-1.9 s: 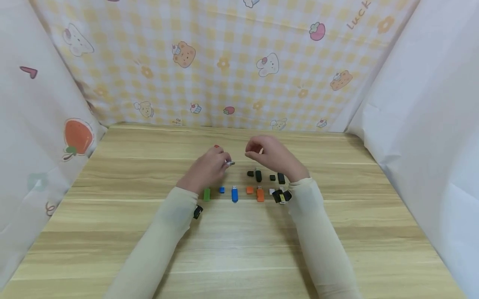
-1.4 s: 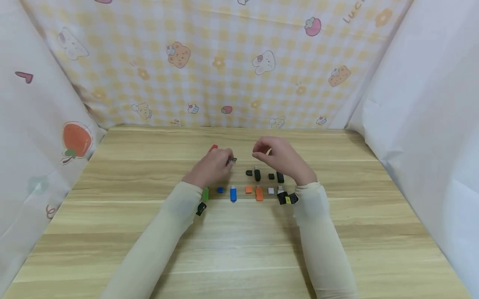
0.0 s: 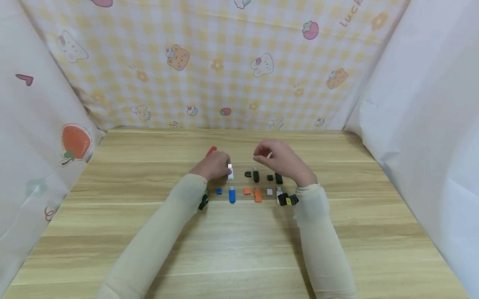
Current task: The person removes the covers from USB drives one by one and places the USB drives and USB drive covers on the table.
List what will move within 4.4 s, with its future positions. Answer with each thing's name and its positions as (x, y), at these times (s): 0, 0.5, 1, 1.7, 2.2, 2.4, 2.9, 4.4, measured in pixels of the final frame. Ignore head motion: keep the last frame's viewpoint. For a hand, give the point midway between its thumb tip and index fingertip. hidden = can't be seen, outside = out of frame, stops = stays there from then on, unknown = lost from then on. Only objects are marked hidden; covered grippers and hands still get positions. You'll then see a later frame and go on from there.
red USB drive: (213, 149) (213, 149) (213, 149) (213, 149) (213, 149) (212, 151) (213, 152) (225, 150)
red USB cap: (208, 156) (208, 156) (208, 156) (208, 156) (208, 156) (208, 156) (206, 150) (217, 149)
left hand: (228, 171) (229, 172) (226, 162) (206, 138) (209, 144) (211, 146) (203, 152) (212, 152)

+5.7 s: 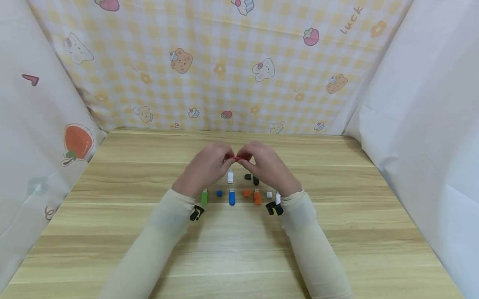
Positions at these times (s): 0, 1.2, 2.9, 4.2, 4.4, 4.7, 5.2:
red USB drive: (237, 159) (237, 162) (274, 147) (232, 161) (223, 162) (213, 167) (206, 171)
red USB cap: (234, 159) (232, 162) (193, 149) (202, 152) (199, 151) stops
left hand: (232, 162) (230, 164) (192, 151) (200, 153) (197, 153) stops
right hand: (234, 162) (233, 165) (270, 150) (229, 165) (219, 166) (209, 165) (200, 168)

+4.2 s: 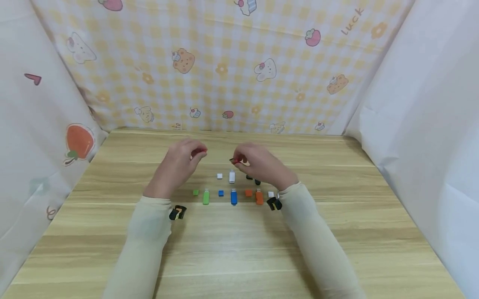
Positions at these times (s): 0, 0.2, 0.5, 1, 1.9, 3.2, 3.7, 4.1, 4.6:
red USB drive: (235, 161) (226, 162) (215, 167) (208, 170) (206, 176) stops
red USB cap: (205, 151) (202, 151) (198, 152) (200, 153) (200, 153) (199, 154) (198, 159) (199, 167) (199, 174)
left hand: (203, 153) (199, 153) (196, 154) (196, 155) (197, 155) (195, 155) (196, 161) (198, 170) (197, 176)
right hand: (231, 165) (222, 166) (211, 165) (202, 168) (203, 172) (207, 156) (223, 162) (231, 165) (236, 165)

